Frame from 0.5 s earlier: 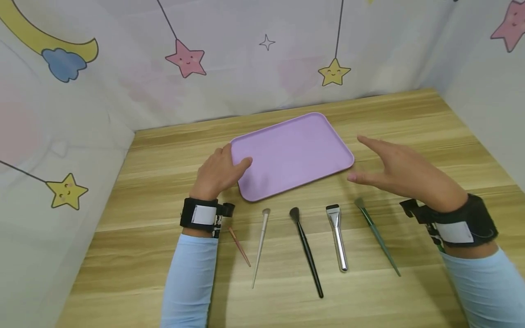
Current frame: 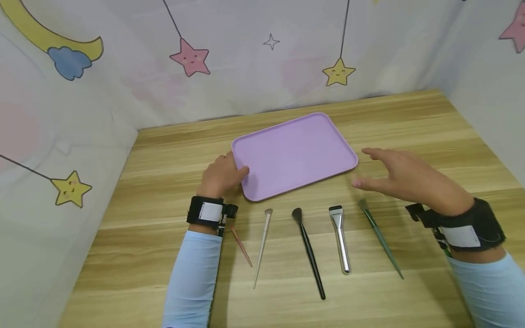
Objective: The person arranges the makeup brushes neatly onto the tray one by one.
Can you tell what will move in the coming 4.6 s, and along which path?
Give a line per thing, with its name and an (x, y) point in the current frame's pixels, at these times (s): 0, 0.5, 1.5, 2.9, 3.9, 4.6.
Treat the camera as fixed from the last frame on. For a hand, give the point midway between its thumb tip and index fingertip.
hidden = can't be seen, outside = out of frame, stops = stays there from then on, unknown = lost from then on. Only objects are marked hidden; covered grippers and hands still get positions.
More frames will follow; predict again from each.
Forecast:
green-handled makeup brush: (381, 238) (381, 238) (381, 238) (382, 235) (363, 194) (358, 176)
right hand: (352, 166) (357, 175) (362, 197) (372, 228) (354, 194) (348, 172)

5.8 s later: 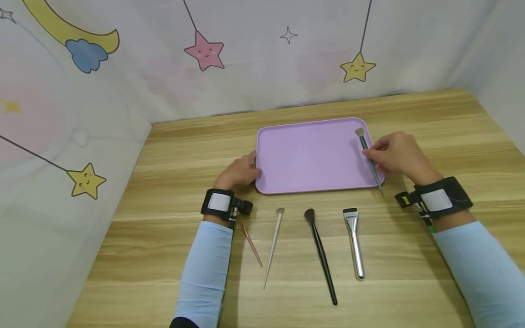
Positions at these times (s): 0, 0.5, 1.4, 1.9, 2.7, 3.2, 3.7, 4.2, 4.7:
right hand: (359, 155) (355, 153) (356, 152) (355, 151) (354, 157) (351, 160) (348, 165) (347, 171) (347, 180)

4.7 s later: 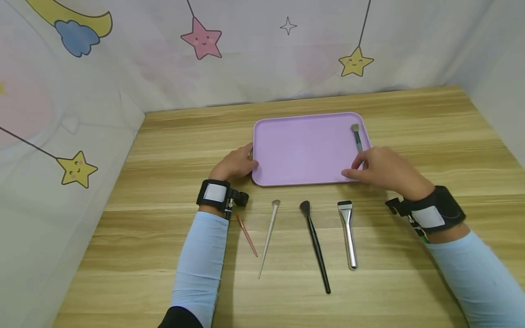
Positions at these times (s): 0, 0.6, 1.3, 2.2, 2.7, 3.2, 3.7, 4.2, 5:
silver flat makeup brush: (349, 235) (349, 235) (349, 235) (349, 235) (349, 235) (349, 235) (349, 235) (349, 234) (352, 217)
right hand: (343, 174) (341, 183) (341, 189) (343, 200) (344, 205) (344, 211) (346, 217) (344, 222) (343, 215)

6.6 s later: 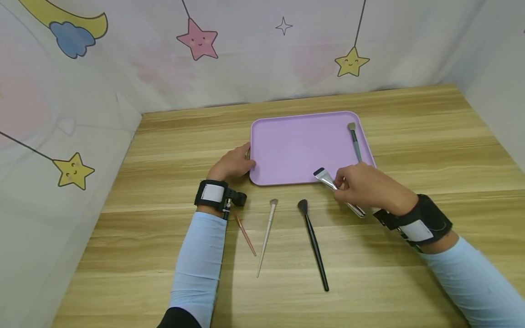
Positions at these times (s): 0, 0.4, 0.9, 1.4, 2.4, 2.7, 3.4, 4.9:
silver flat makeup brush: (340, 192) (337, 184) (338, 180) (339, 176) (341, 169) (342, 165) (344, 160) (340, 157)
right hand: (331, 191) (328, 183) (329, 179) (329, 176) (334, 168) (334, 166) (336, 161) (333, 157)

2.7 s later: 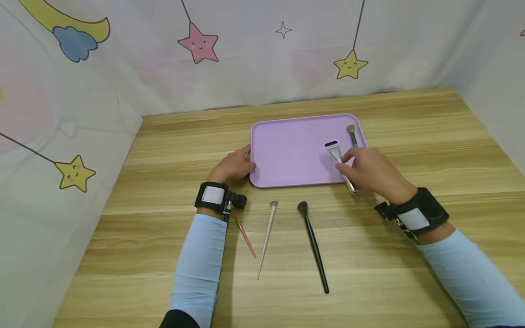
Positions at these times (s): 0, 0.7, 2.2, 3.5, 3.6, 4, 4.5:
silver flat makeup brush: (342, 167) (344, 162) (339, 159) (335, 157) stops

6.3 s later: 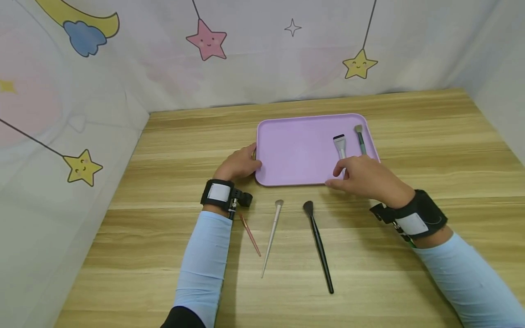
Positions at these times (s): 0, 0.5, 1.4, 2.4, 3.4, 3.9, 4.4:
right hand: (325, 182) (323, 186) (318, 196) (317, 201) (313, 221) (313, 224) (317, 233)

